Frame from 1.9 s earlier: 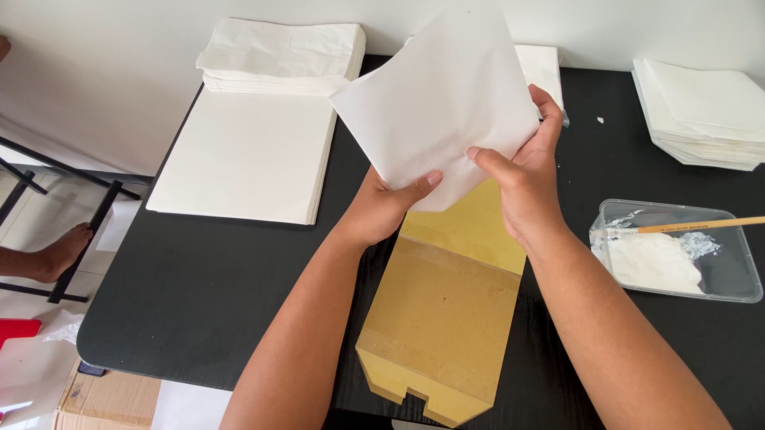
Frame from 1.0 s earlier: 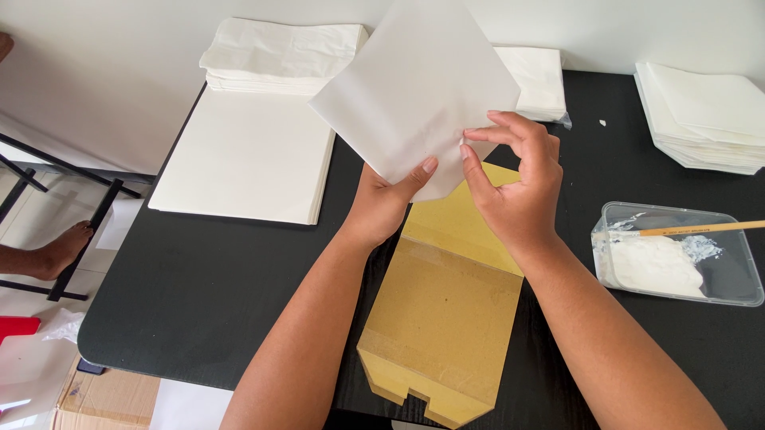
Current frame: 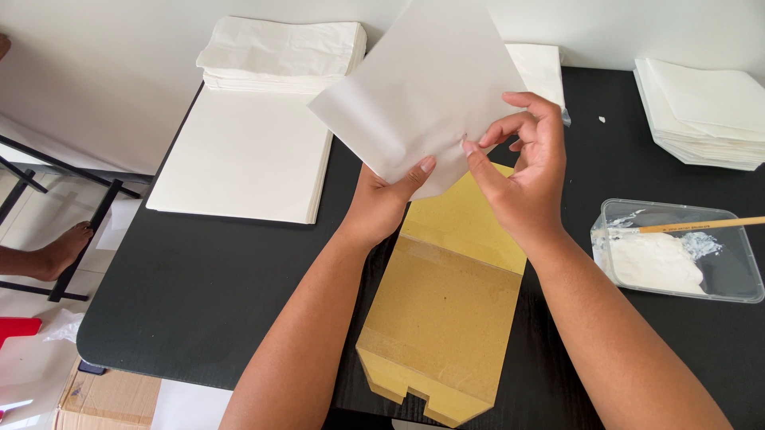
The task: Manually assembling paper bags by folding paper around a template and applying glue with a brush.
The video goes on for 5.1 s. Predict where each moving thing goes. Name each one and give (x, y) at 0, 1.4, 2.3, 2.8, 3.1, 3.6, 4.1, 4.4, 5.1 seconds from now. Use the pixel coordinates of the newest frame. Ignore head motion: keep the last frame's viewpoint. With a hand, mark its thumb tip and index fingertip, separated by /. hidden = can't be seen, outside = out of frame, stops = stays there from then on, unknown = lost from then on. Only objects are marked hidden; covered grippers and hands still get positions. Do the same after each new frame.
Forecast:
white paper bag: (418, 96) (411, 94) (425, 99) (417, 96) (413, 95) (427, 97) (443, 86) (438, 92) (430, 112)
left hand: (436, 150)/(430, 126) (439, 140)/(428, 129) (450, 156)/(439, 134) (442, 145)/(426, 131) (435, 141)/(421, 133) (428, 153)/(422, 121) (338, 114)/(336, 110) (377, 124)/(317, 105) (448, 176)/(439, 108)
right hand: (467, 147)/(508, 99) (478, 140)/(521, 104) (483, 140)/(477, 140) (473, 154)/(471, 151) (376, 299)/(374, 313) (488, 124)/(575, 63) (498, 117)/(516, 103) (490, 125)/(507, 110) (484, 127)/(485, 112)

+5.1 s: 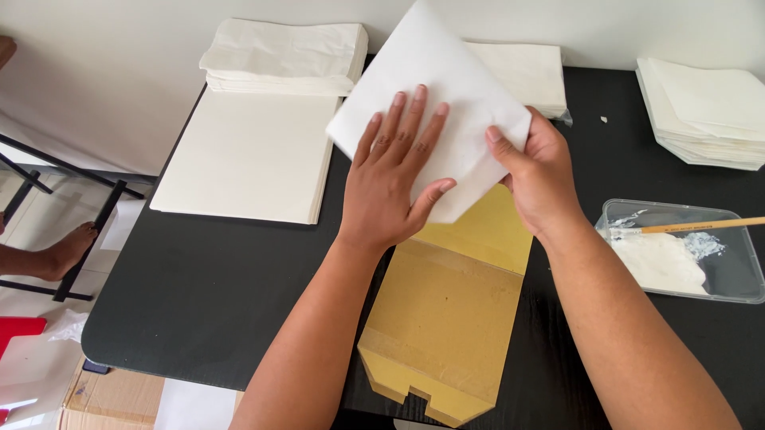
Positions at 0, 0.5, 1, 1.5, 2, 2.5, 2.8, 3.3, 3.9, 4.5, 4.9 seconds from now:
white paper bag: (435, 113) (452, 64) (413, 94) outside (720, 112) outside outside hidden hidden hidden hidden
left hand: (453, 177)/(444, 110) (355, 127)/(353, 86) (400, 133)/(397, 124) (426, 154)/(424, 127) (458, 170)/(460, 144) (459, 182)/(463, 159) (439, 166)/(434, 157) (280, 221)/(274, 191) (262, 219)/(262, 199) (274, 202)/(272, 181) (272, 172)/(282, 167)
right hand: (489, 129)/(489, 114) (525, 136)/(488, 117) (489, 128)/(521, 99) outside outside (693, 106)/(692, 90) (446, 250)/(443, 242) (447, 266)/(441, 252) (448, 271)/(438, 259) stops

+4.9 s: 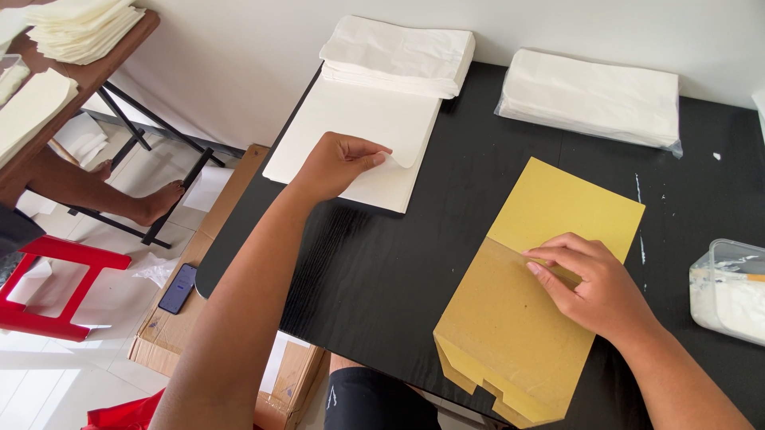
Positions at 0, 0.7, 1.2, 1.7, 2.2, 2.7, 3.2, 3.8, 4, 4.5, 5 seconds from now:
white paper sheet: (359, 125) (355, 115) (358, 110) (376, 145) (388, 144) (387, 140) (394, 131) (498, 101) (530, 102) (642, 108) (636, 254)
stack of folded white paper bags: (397, 56) (397, 56) (397, 56) (397, 56) (403, 47) (400, 44) (399, 44) (400, 47) (352, 42) (394, 59) (394, 59)
left hand: (384, 157)/(391, 154) (382, 130)/(383, 133) (394, 139)/(389, 131) (424, 98)/(424, 62) (409, 85)/(430, 86) (388, 64)/(417, 65) (387, 59)/(412, 38) (391, 60)/(409, 42) (402, 96)/(402, 66) (496, 131)/outside (547, 196)/(545, 154)
right hand: (532, 271)/(523, 259) (524, 258)/(515, 244) (398, 166)/(393, 151) (403, 180)/(391, 172) (397, 179)/(393, 176) (396, 173)/(390, 175) (409, 169)/(390, 166) (550, 95)/(584, 73) unknown

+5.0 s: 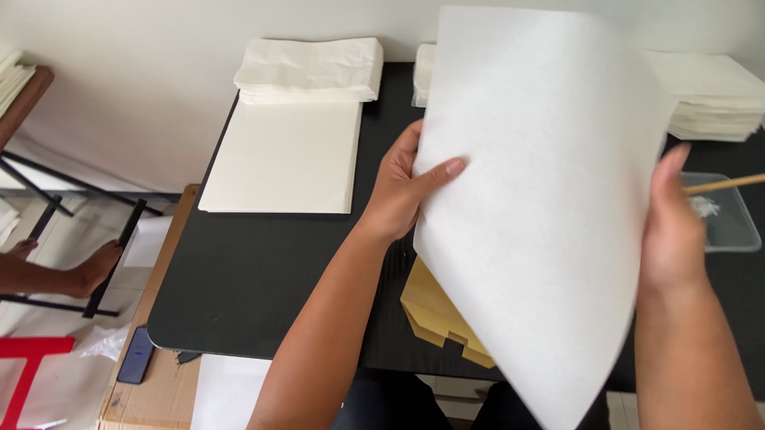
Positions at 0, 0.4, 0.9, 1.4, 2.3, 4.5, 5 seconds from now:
yellow cardboard template: (440, 308) (440, 308) (440, 308) (440, 308) (458, 273) (495, 377) (506, 389)
white paper sheet: (544, 197) (588, 291) (596, 301) (568, 306) (556, 308) (628, 210) (543, 262)
left hand: (458, 163)/(450, 128) (515, 212)/(510, 161) (514, 405)/(462, 287) (501, 408)/(416, 308) (436, 353)/(404, 315) (453, 311)/(467, 281) (380, 212)/(435, 226)
right hand: (679, 153)/(615, 121) (677, 315)/(683, 267) (676, 319)/(679, 288) (635, 322)/(637, 306) (622, 320)/(623, 311) (720, 128)/(707, 61) (560, 172)/(517, 152)

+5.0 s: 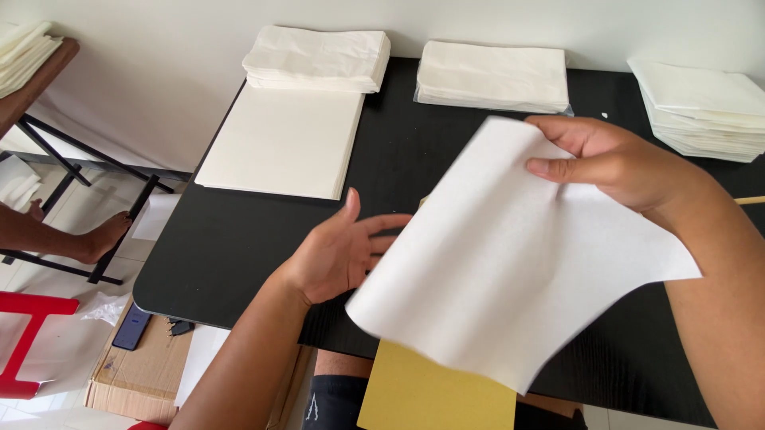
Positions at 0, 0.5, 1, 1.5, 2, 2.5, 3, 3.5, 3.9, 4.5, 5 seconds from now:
white paper sheet: (508, 257) (453, 304) (436, 232) (406, 217) (426, 205) (518, 175) (450, 218) (439, 193) (482, 199) (463, 225) (451, 210)
left hand: (353, 193)/(413, 216) (377, 240)/(409, 247) (381, 176)/(369, 151) (398, 176)/(354, 138) (414, 127)/(432, 90) (486, 117)/(503, 45) (421, 156)/(388, 104) (414, 159)/(397, 76) (411, 148)/(391, 84) (421, 183)/(395, 126) (413, 191)/(389, 135)
right hand: (530, 167)/(495, 146) (480, 198)/(449, 191) (531, 222)/(503, 177) (481, 244)/(470, 226) (503, 208)/(515, 177) (529, 206)/(513, 192) (536, 201)/(533, 170) (528, 194)/(516, 181) (700, 174)/(642, 136) (709, 72)/(736, 51) (690, 102)/(712, 86)

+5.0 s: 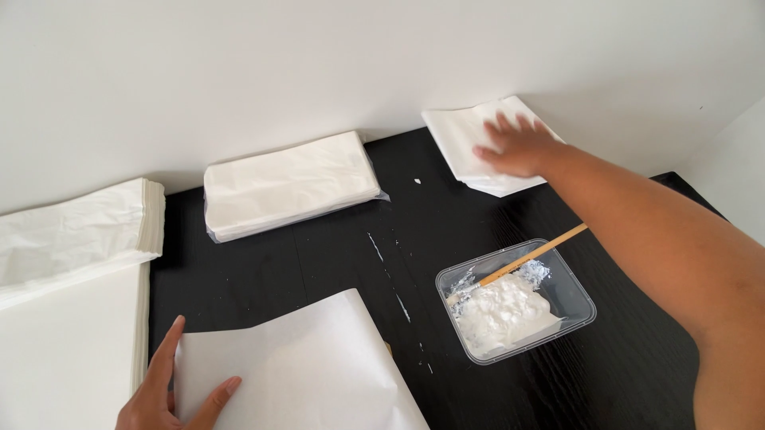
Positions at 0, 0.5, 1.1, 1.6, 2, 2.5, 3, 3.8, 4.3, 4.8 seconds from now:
white paper sheet: (299, 370) (300, 376) (303, 378) (296, 383) (319, 428) (330, 389) (311, 429) (297, 426) (302, 397) (303, 370)
left hand: (236, 381)/(177, 321) (235, 382)/(180, 317) (240, 385)/(189, 318) (225, 374)/(162, 320) (180, 397)/(94, 335) (155, 375)/(70, 332) outside/(80, 354) outside outside unknown
right hand: (475, 150)/(487, 125) (506, 130)/(513, 108) (509, 172)/(490, 144) (464, 165)/(468, 133) (379, 274)/(372, 231) (403, 296)/(361, 292) (397, 343)/(416, 240) (381, 359)/(378, 287) outside (345, 423)/(313, 380)

